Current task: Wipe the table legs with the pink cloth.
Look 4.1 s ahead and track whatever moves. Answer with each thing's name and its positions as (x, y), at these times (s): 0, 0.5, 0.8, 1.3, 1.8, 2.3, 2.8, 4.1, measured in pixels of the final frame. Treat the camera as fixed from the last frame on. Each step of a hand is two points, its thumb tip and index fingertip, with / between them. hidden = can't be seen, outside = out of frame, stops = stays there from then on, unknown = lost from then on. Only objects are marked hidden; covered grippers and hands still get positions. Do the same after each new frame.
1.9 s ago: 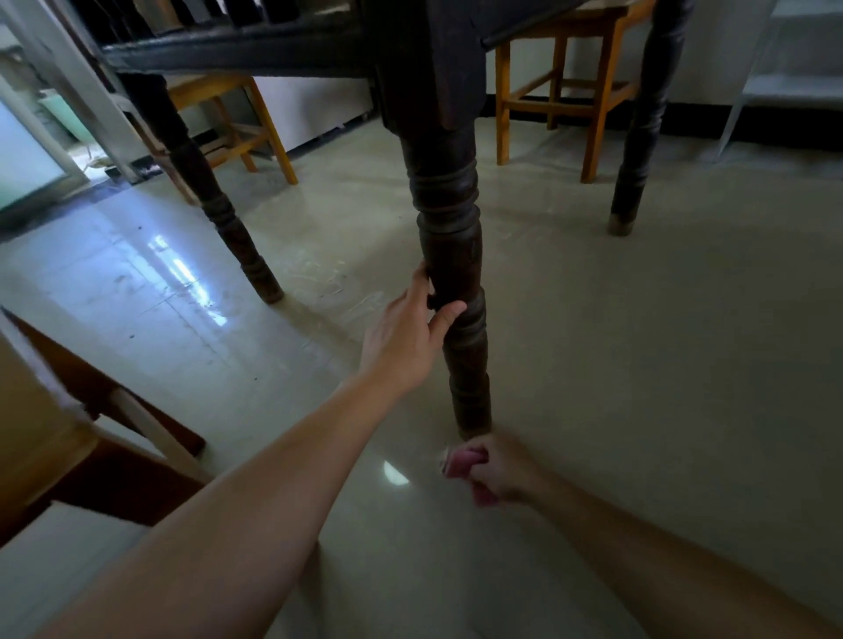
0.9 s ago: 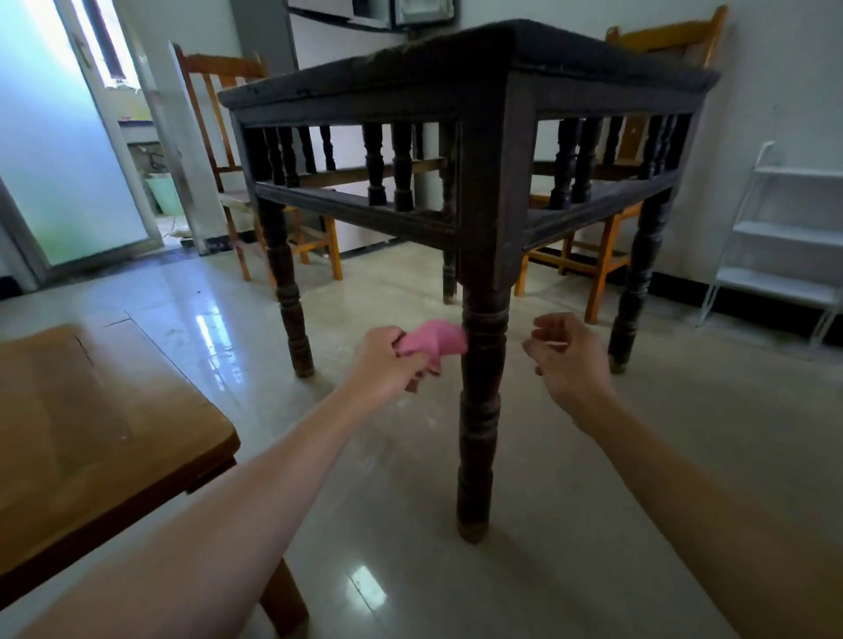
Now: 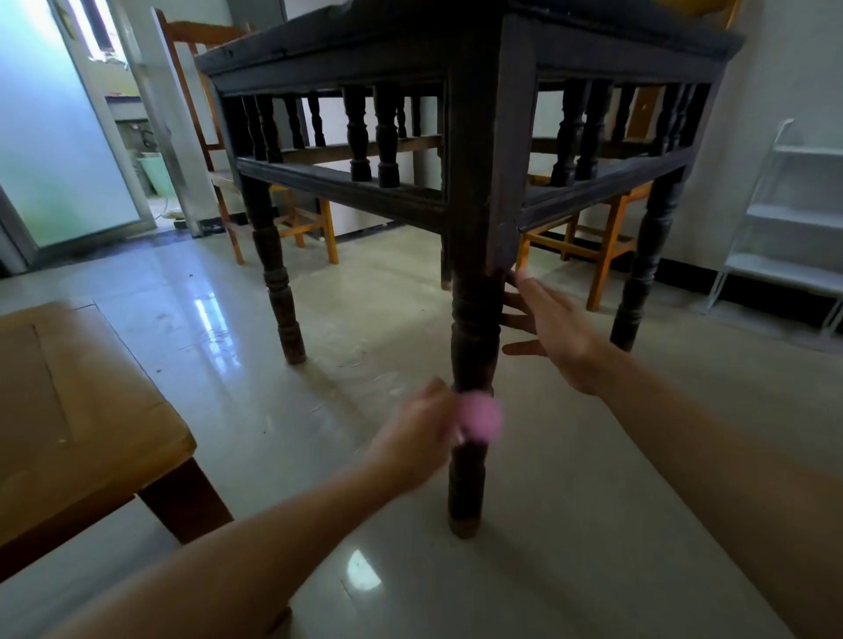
pink cloth: (477, 416) (426, 381) (464, 471) (443, 462) (443, 455) (429, 449) (432, 440) (456, 557)
left hand: (458, 411)/(463, 416) (421, 389)/(424, 377) (474, 473)/(471, 475) (443, 466)/(443, 470) (443, 443)/(444, 454) (420, 448)/(419, 439) (430, 452)/(425, 439) (447, 521)/(448, 515)
right hand: (517, 270)/(495, 269) (489, 327)/(500, 281) (492, 336)/(502, 285) (479, 369)/(494, 311) (468, 361)/(492, 313) (463, 368)/(483, 338) (461, 387)/(470, 375) (465, 393)/(472, 383)

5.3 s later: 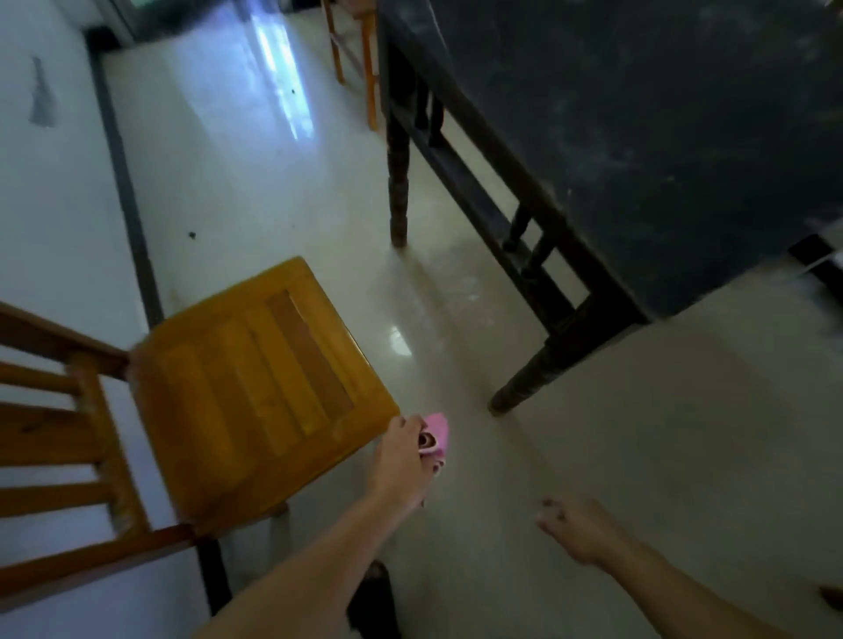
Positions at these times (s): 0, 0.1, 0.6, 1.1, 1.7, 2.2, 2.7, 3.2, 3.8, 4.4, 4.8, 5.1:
pink cloth: (433, 437) (407, 414) (292, 108) outside outside outside outside outside (378, 69) (391, 124) (396, 110) (366, 147)
left hand: (440, 451)/(426, 428) (413, 424)/(399, 396) (285, 132)/(277, 100) outside outside outside outside outside (376, 65)/(376, 66) (399, 105)/(399, 124) (392, 114)/(396, 111) (369, 144)/(368, 146)
right hand: (540, 512)/(546, 507) (528, 483)/(534, 466) (519, 85)/(521, 70) outside outside outside outside outside (380, 55)/(394, 81) (381, 69)/(398, 89) stops

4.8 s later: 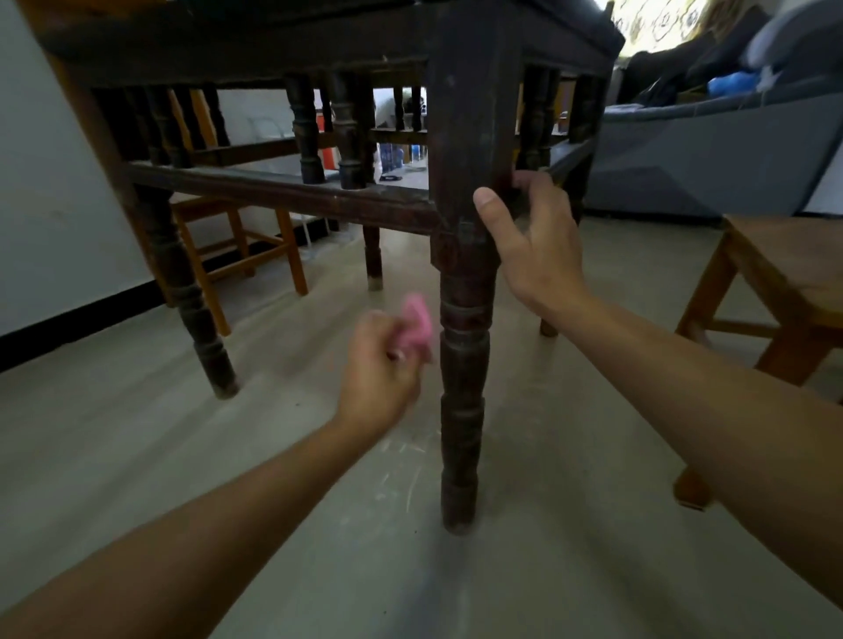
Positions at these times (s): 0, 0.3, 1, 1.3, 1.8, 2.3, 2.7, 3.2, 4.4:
pink cloth: (414, 329) (493, 412) (447, 341) (410, 362) (408, 377) (428, 407) (430, 428) (449, 475) (434, 508)
left hand: (423, 337)/(423, 321) (471, 424)/(492, 403) (445, 359)/(450, 346) (411, 363)/(413, 359) (409, 385)/(408, 378) (427, 415)/(428, 410) (431, 429)/(433, 427) (447, 488)/(455, 486) (429, 511)/(433, 506)
right hand: (483, 189)/(499, 183) (483, 184)/(500, 181) (485, 191)/(505, 176) (472, 264)/(511, 212) (462, 311)/(474, 294) (461, 321)/(476, 298) (461, 318)/(478, 294) (458, 339)/(469, 322) (462, 341)/(473, 320)

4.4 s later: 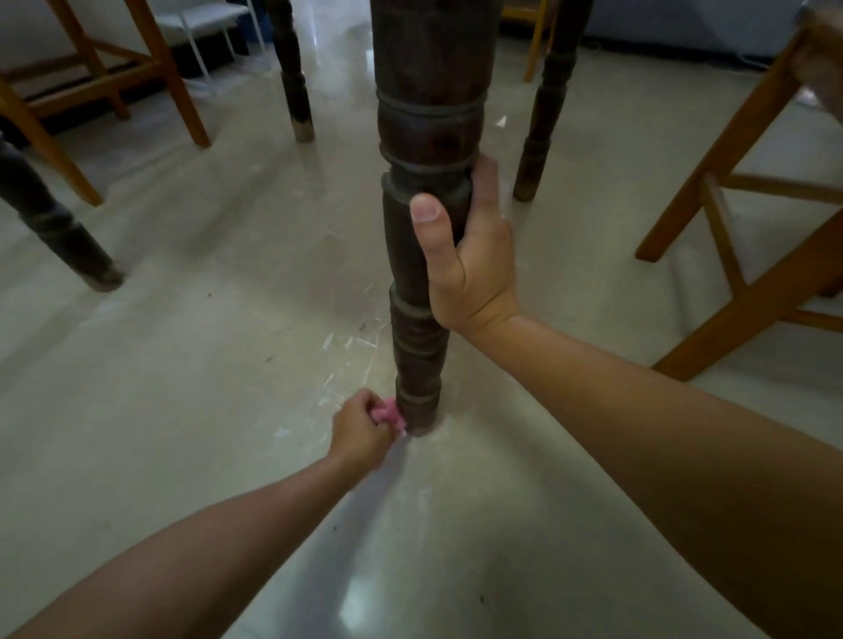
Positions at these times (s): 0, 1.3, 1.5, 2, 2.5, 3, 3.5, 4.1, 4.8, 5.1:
pink cloth: (389, 416) (600, 16) (441, 317) (460, 299) (479, 309) (444, 371) (440, 404) (473, 336) (449, 346) (450, 373)
left hand: (381, 420)/(387, 415) outside outside (402, 35)/(381, 15) (403, 85)/(378, 47) (427, 143)/(384, 56) (449, 254)/(401, 138) (443, 255)/(395, 139) (445, 257)/(395, 136) (440, 295)/(395, 205)
right hand: (421, 190)/(439, 156) (588, 29)/outside (459, 313)/(447, 307) (476, 327)/(450, 314) (475, 293)/(468, 297) (440, 385)/(427, 363) (437, 401)/(421, 381) (440, 346)/(456, 324) (446, 358)/(439, 342) (463, 364)/(451, 348)

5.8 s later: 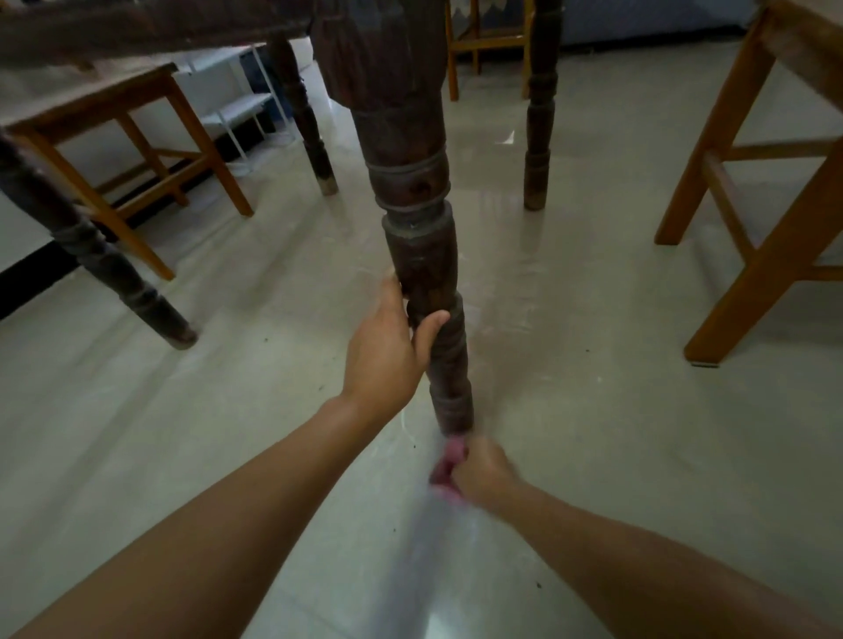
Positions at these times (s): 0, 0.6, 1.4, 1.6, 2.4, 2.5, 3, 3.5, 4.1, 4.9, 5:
pink cloth: (449, 469) (441, 459) (426, 507) (413, 574) hidden hidden hidden outside outside outside outside
left hand: (445, 308)/(414, 270) (445, 307)/(413, 270) (314, 433)/(300, 411) (260, 543)/(254, 518) unknown
right hand: (445, 457)/(440, 447) (434, 463)/(435, 452) (407, 511)/(418, 479) (357, 562)/(380, 516) unknown

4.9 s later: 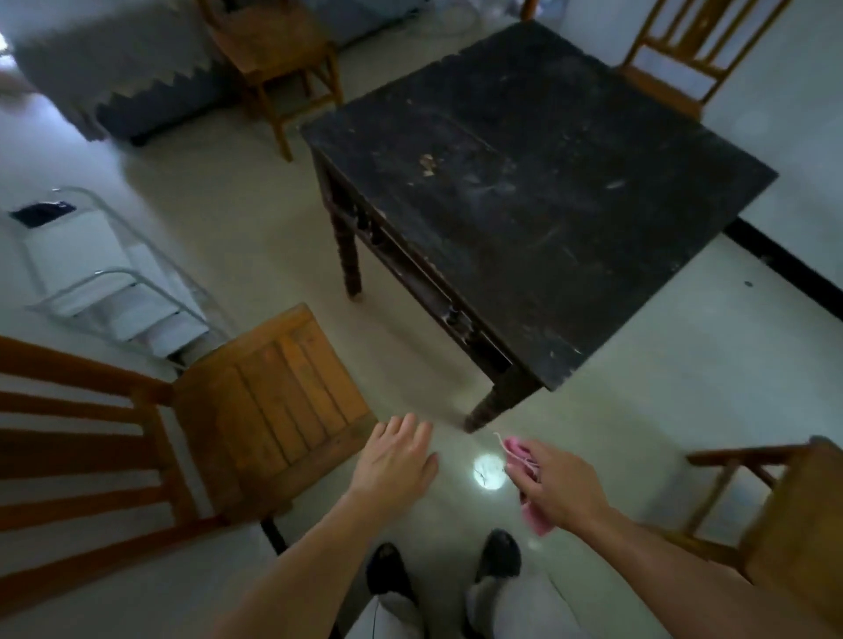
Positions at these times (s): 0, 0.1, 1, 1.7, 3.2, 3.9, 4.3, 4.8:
pink cloth: (526, 480) (549, 498) (534, 402) (539, 393) (518, 416) (500, 417) (504, 413) (501, 426)
left hand: (439, 447)/(428, 428) (464, 454)/(454, 420) (510, 396)/(495, 364) (508, 393)/(494, 364) (508, 394)/(493, 363) (508, 397)/(493, 366) (500, 414)/(488, 383) (507, 415)/(488, 381)
right hand: (507, 461)/(509, 440) (531, 475)/(537, 457) (543, 394)/(554, 382) (518, 406)/(532, 382) (521, 411)/(515, 408) (503, 423)/(500, 408) (507, 411)/(506, 399) (505, 422)/(506, 414)

